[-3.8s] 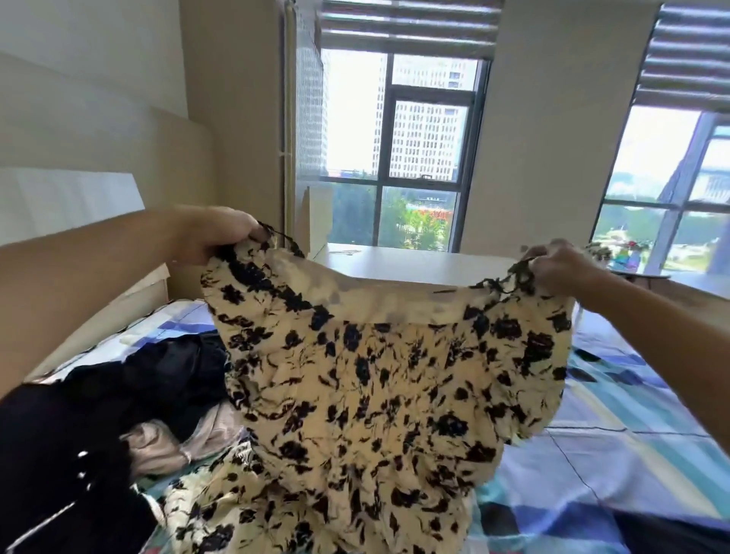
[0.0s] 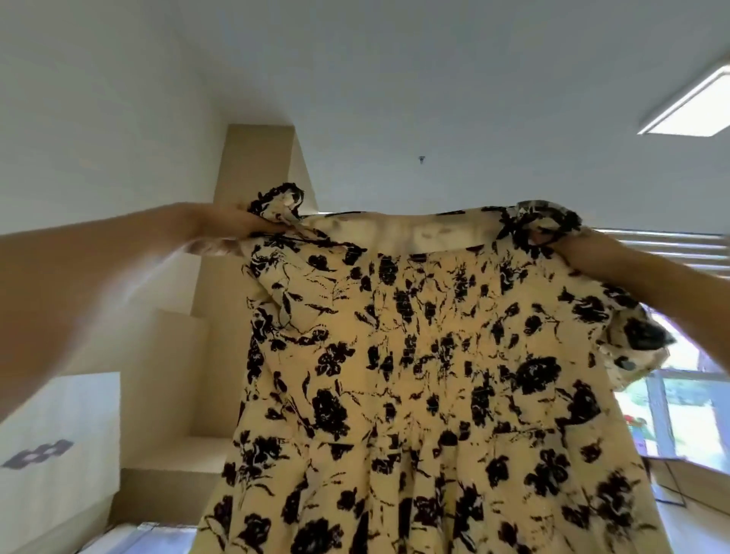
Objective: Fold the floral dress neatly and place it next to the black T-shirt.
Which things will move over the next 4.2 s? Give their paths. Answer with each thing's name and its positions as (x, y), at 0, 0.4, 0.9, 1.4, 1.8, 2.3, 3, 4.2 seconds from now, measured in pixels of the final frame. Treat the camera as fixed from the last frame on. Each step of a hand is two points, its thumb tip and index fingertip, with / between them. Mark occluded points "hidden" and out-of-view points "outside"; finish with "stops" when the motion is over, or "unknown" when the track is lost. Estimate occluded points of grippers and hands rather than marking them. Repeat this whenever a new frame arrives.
cream floral dress: (428, 423) (410, 499) outside outside outside outside outside outside
left hand: (295, 230)/(289, 238) (340, 289)/(333, 309) outside outside outside outside outside outside
right hand: (531, 229)/(534, 252) (479, 330)/(490, 346) outside outside outside outside outside outside

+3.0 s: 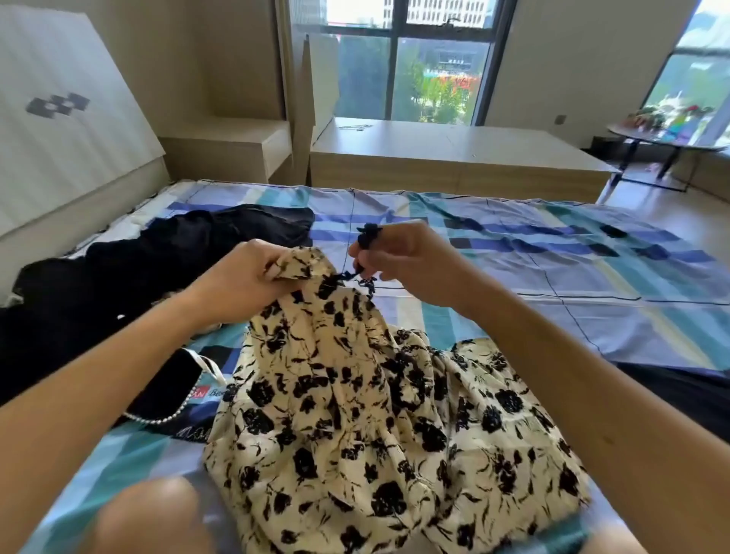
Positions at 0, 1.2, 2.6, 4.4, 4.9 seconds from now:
cream floral dress: (371, 423) (380, 409) (362, 429) (362, 400) (436, 28)
left hand: (306, 284)/(306, 288) (349, 261)/(353, 275) (265, 352)/(255, 349) (280, 356)/(281, 330) unknown
right hand: (361, 255)/(353, 257) (396, 344)/(396, 333) (380, 334)/(405, 324) (468, 388)/(451, 353) outside

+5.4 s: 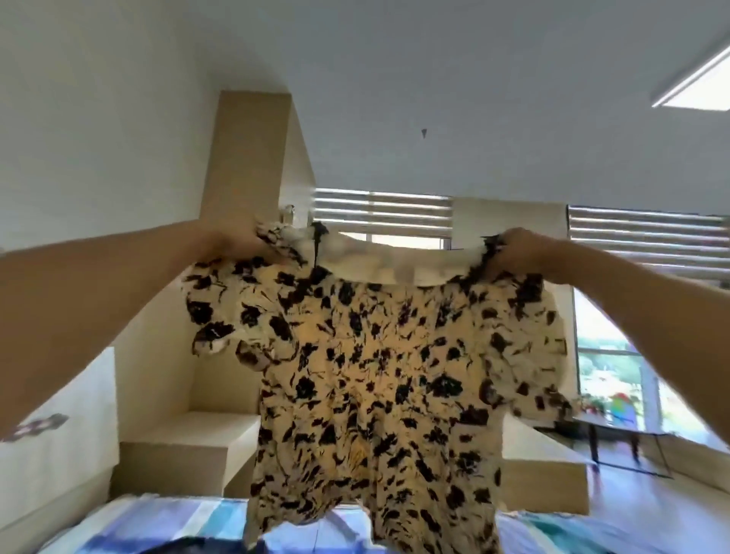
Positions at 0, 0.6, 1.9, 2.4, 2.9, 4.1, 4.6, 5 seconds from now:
cream floral dress: (376, 394) outside outside (314, 535) (360, 343) (381, 324) (353, 396) outside
left hand: (293, 261)/(272, 249) (260, 428)/(256, 412) (280, 468)/(306, 441) (292, 402)/(278, 387) (314, 155)/(304, 145) (346, 177)/(329, 174) unknown
right hand: (481, 278)/(488, 272) (467, 433)/(451, 415) (330, 545)/(333, 433) (334, 372)/(341, 388) (427, 188)/(430, 187) (436, 179)/(417, 168) (414, 295)/(407, 285) outside

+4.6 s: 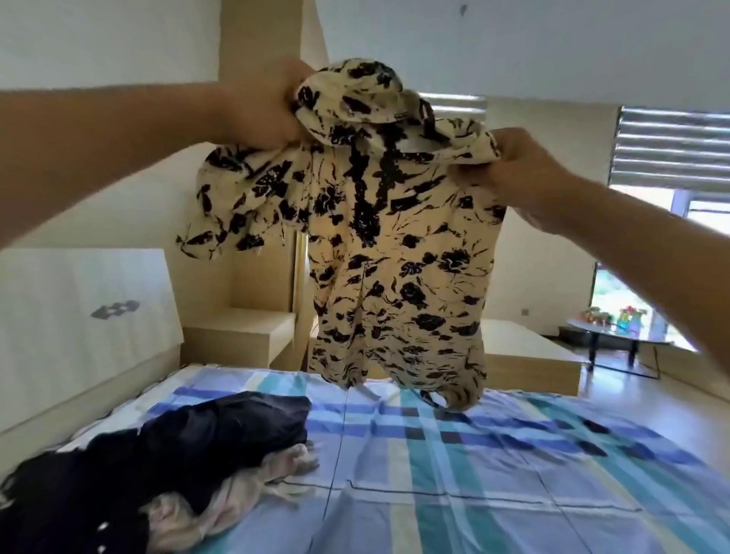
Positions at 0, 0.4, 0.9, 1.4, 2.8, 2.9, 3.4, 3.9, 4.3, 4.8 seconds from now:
cream floral dress: (394, 263) outside outside outside outside outside outside outside outside outside
right hand: (448, 180)/(443, 171) (459, 506)/(452, 488) (455, 495)/(452, 481) outside outside outside/(490, 553) outside/(441, 549) outside outside outside

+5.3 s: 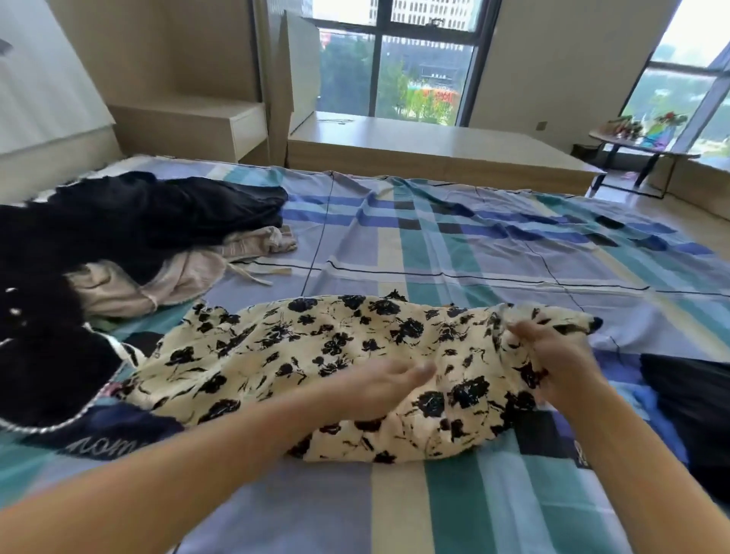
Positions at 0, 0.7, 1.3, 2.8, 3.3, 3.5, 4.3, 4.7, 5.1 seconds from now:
cream floral dress: (359, 366) (248, 372) (282, 378) (211, 401) (230, 396) (229, 399) (346, 470) (334, 449) (324, 447)
left hand: (441, 364)/(433, 375) (188, 296)/(166, 301) (308, 357)/(294, 332) (232, 343)/(193, 299) (266, 330)/(244, 304) (246, 327)/(208, 314) (350, 372)/(336, 375) (319, 325)/(302, 346) (330, 351)/(311, 336)
right hand: (502, 324)/(502, 331) (233, 362)/(249, 293) (346, 362)/(384, 341) (226, 365)/(245, 331) (239, 453)/(273, 395) (251, 425)/(309, 380) (435, 413)/(439, 424) (462, 406)/(458, 424) (441, 403)/(438, 420)

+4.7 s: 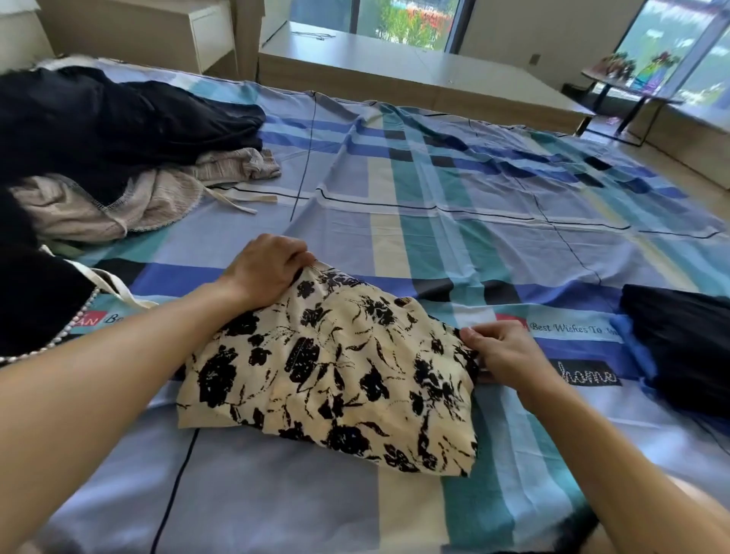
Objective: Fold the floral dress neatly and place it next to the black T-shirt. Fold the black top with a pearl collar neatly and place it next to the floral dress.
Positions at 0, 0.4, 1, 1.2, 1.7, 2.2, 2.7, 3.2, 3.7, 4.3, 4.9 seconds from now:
cream floral dress: (336, 371) (329, 368) (364, 347) (375, 347) (445, 352) outside (725, 358) (728, 373) outside hidden hidden
left hand: (314, 252)/(297, 272) (331, 275)/(304, 265) (294, 266)/(297, 300) (340, 329)/(316, 322) (409, 352)/(393, 328) outside (701, 284)/(686, 237) outside/(704, 294) (709, 265)/(666, 215) (317, 254)/(308, 232) (207, 261)/(186, 232)
right hand: (460, 331)/(455, 348) (446, 325)/(437, 343) (453, 351)/(460, 325) (450, 336)/(450, 323) (515, 367)/(505, 320) outside outside outside (702, 252)/(718, 218) (409, 246)/(413, 208) (350, 310)/(353, 258)

